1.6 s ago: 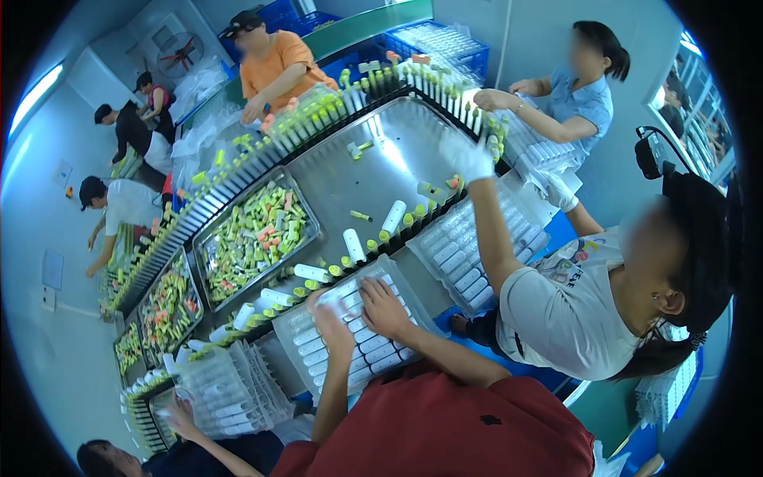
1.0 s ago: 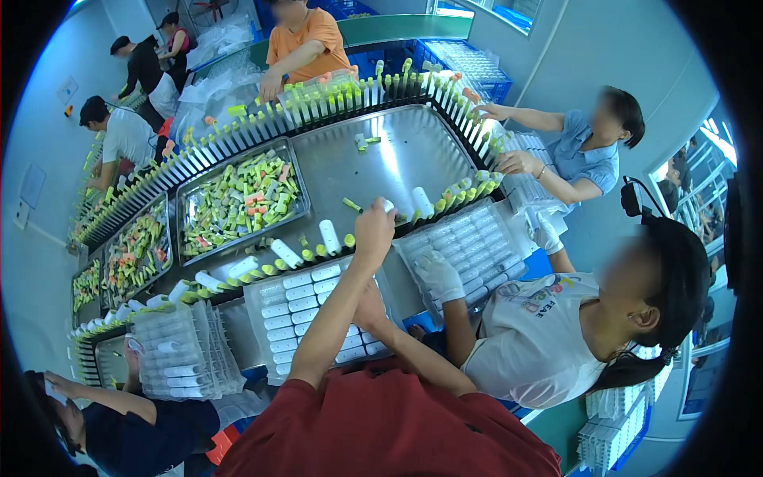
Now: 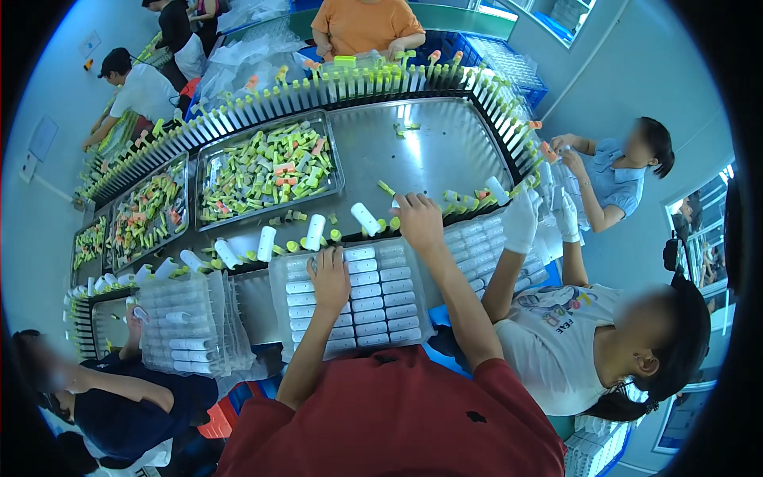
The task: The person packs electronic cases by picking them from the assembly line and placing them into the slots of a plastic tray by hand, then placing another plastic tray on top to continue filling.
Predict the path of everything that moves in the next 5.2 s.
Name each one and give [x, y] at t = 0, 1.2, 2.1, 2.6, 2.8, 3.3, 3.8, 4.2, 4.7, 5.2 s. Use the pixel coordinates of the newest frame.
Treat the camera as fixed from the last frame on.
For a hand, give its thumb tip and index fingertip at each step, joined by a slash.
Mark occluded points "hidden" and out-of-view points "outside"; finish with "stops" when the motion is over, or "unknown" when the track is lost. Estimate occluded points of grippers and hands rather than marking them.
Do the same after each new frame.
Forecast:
white electronic case: [399, 203] [401, 274] hidden hidden hidden hidden hidden hidden hidden hidden
white electronic case: hidden hidden [298, 282] [301, 276] [363, 253] hidden hidden hidden hidden hidden
white electronic case: hidden hidden hidden hidden hidden [367, 217] [316, 234] hidden hidden hidden
white electronic case: hidden hidden hidden hidden hidden hidden hidden [430, 224] [347, 213] hidden
left hand: [347, 265]/[339, 247] [355, 230]/[345, 221] [310, 292]/[302, 279] [306, 282]/[302, 273] [355, 263]/[352, 249] [370, 228]/[366, 215] [323, 235]/[314, 224] [315, 292]/[289, 273] [332, 285]/[328, 269] [333, 267]/[334, 266]
right hand: [395, 210]/[400, 198] [392, 283]/[395, 269] [323, 221]/[335, 209] [361, 268]/[363, 258] [371, 284]/[370, 262] [369, 278]/[370, 258] [351, 270]/[361, 259] [421, 223]/[425, 222] [343, 219]/[357, 207] [384, 279]/[391, 274]

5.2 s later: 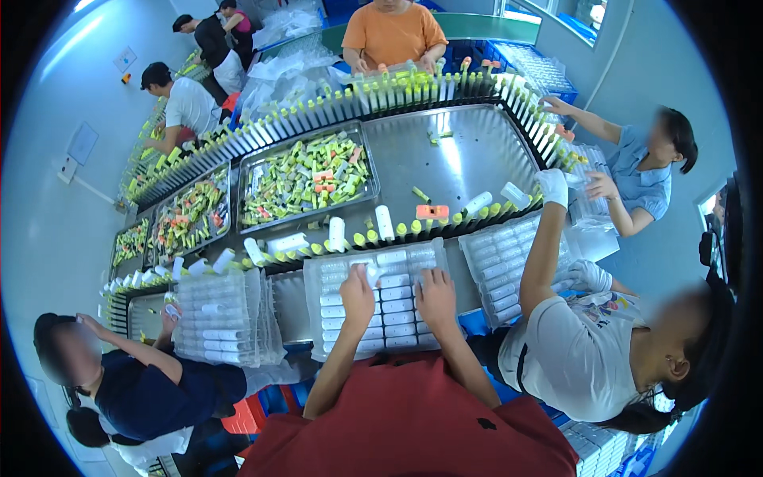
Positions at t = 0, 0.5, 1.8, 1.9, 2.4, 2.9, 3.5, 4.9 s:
white electronic case: [370, 273] [386, 209] [386, 254] [382, 251] [386, 256] [385, 260] [451, 200] hidden
left hand: [367, 267]/[368, 266] [392, 207]/[378, 209] [384, 260]/[378, 249] [378, 258]/[374, 247] [384, 259]/[380, 251] [384, 263]/[379, 252] [454, 209]/[443, 198] [360, 305]/[349, 287]
right hand: [415, 281]/[423, 276] [420, 295]/[426, 285] [421, 294]/[430, 283] [420, 294]/[429, 284] [414, 299]/[423, 287] [415, 296]/[425, 285] [413, 300]/[426, 288] [380, 213]/[395, 208]

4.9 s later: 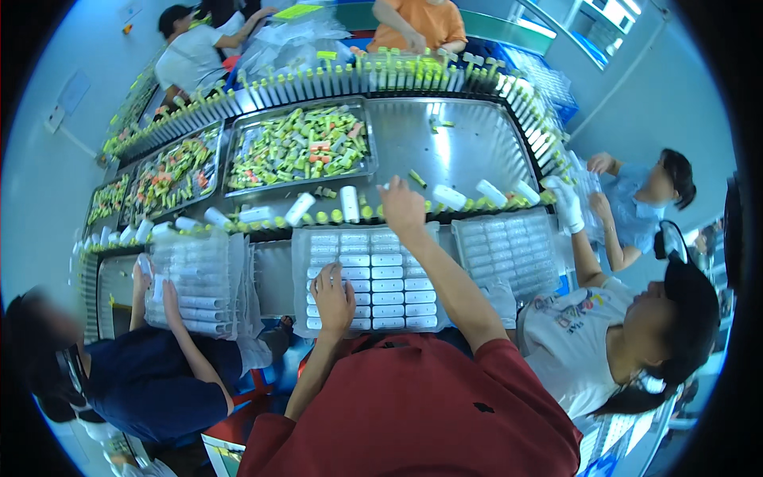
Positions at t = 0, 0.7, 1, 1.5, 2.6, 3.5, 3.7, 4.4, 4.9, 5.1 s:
white electronic case: hidden [351, 263] [341, 261] [449, 222] hidden hidden hidden hidden hidden hidden
white electronic case: hidden hidden hidden hidden hidden [324, 280] [328, 279] [325, 280] [309, 291] [302, 295]
left hand: [346, 285]/[336, 266] [356, 267]/[346, 257] [341, 266]/[335, 253] [448, 233]/[452, 215] [381, 267]/[376, 247] [332, 286]/[322, 275] [333, 285]/[323, 274] [334, 284]/[323, 272] [301, 286]/[287, 271] [312, 287]/[304, 276]
right hand: [373, 192]/[389, 190] [370, 271]/[372, 257] [373, 270]/[374, 259] [364, 272]/[366, 252] [446, 208]/[450, 200] [347, 201]/[350, 194] [318, 208]/[326, 207] [251, 216]/[262, 195] [230, 227]/[227, 214] [233, 238]/[232, 215]

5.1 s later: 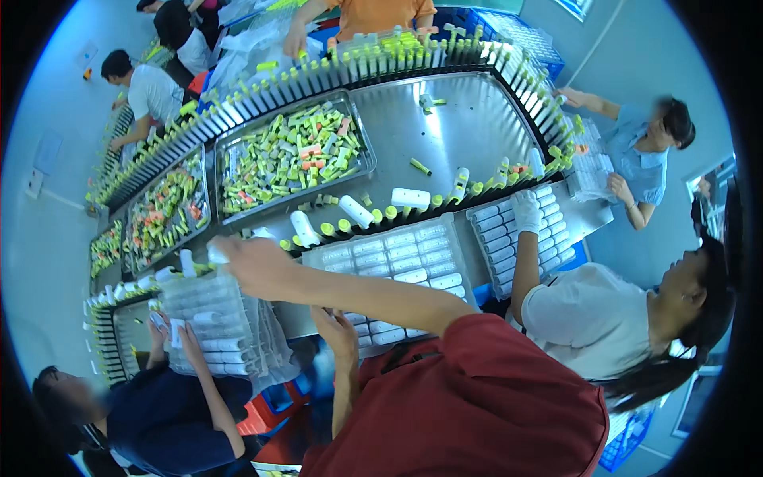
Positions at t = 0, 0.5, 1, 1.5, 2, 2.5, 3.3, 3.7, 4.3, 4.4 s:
white electronic case: [327, 311] [336, 296] [386, 191] [349, 206] [358, 302] [353, 302] hidden hidden hidden hidden
white electronic case: [219, 252] [402, 189] hidden hidden hidden hidden hidden hidden hidden hidden
white electronic case: hidden hidden hidden hidden [372, 204] [327, 212] hidden hidden hidden hidden
white electronic case: hidden hidden hidden hidden hidden hidden [348, 203] [308, 222] [390, 284] [386, 285]
white electronic case: hidden hidden hidden hidden hidden hidden hidden hidden [474, 185] [439, 175]
left hand: [336, 301]/[325, 291] [329, 299]/[330, 291] [395, 194]/[380, 184] [355, 216]/[340, 200] [356, 303]/[348, 291] [357, 310]/[350, 298] [361, 203]/[343, 202] [316, 223]/[300, 221] [391, 299]/[388, 286] [390, 299]/[388, 284]
right hand: [242, 268]/[236, 244] [401, 197]/[410, 180] [362, 258]/[365, 242] [397, 287]/[403, 272] [376, 212]/[374, 197] [330, 220]/[336, 204] [438, 292]/[431, 279] [438, 293]/[433, 280] [472, 183]/[478, 176] [440, 179]/[449, 176]

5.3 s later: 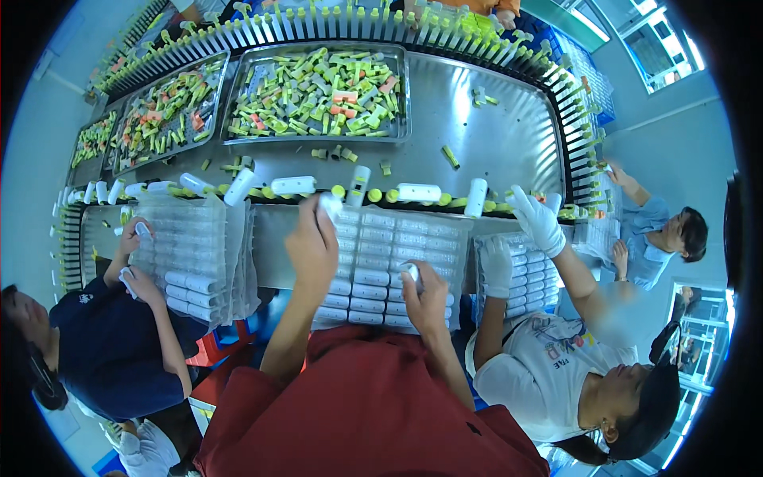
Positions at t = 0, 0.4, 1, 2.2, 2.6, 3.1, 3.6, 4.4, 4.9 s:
white electronic case: [409, 272] [396, 284] hidden hidden hidden hidden hidden hidden hidden
white electronic case: [330, 205] [300, 172] [327, 281] hidden hidden hidden hidden hidden hidden
white electronic case: hidden hidden hidden [392, 195] [373, 175] hidden hidden hidden hidden
white electronic case: hidden hidden hidden hidden hidden [400, 280] [428, 179] hidden hidden
white electronic case: hidden hidden hidden hidden hidden hidden hidden [409, 227] [439, 191]
left hand: [329, 212]/[320, 200] [307, 179]/[290, 172] [334, 276]/[329, 259] [401, 195]/[388, 186] [382, 182]/[368, 175] [352, 253]/[339, 224] [370, 291]/[367, 277] [410, 233]/[410, 212] [436, 199]/[436, 188]
right hand: [399, 275]/[405, 265] [382, 291]/[393, 278] [483, 194]/[501, 185] [402, 299]/[404, 293] [397, 291]/[401, 291] [402, 296]/[409, 286] [420, 186]/[430, 186] [424, 308]/[430, 295] [418, 300]/[426, 288]

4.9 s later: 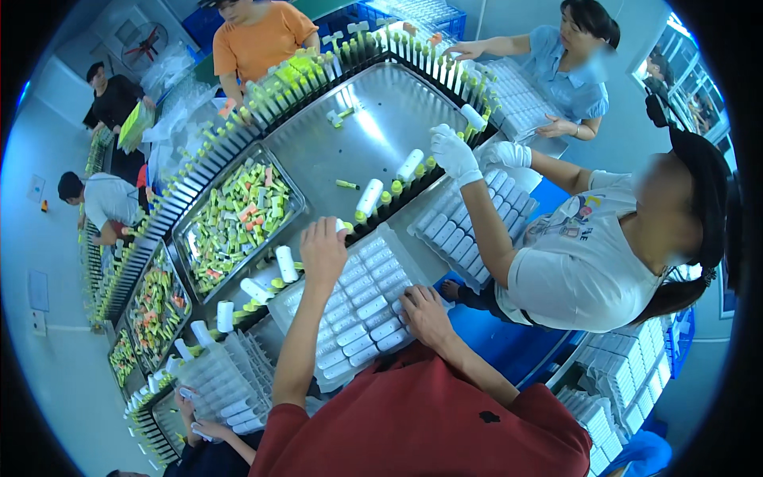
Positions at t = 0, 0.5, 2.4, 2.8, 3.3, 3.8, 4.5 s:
white electronic case: hidden hidden [344, 223] [315, 220] [370, 311] [373, 309] hidden
left hand: [343, 233]/[334, 226] [349, 335]/[335, 323] [353, 221]/[350, 226] [323, 223]/[312, 228] [374, 332]/[353, 318] [375, 315]/[366, 305] [356, 249]/[340, 240]
right hand: [403, 312]/[401, 299] [409, 294]/[410, 284] [415, 333]/[414, 323] [414, 331]/[416, 320] [416, 329]/[412, 318] [416, 188]/[421, 194] [368, 288]/[374, 277]

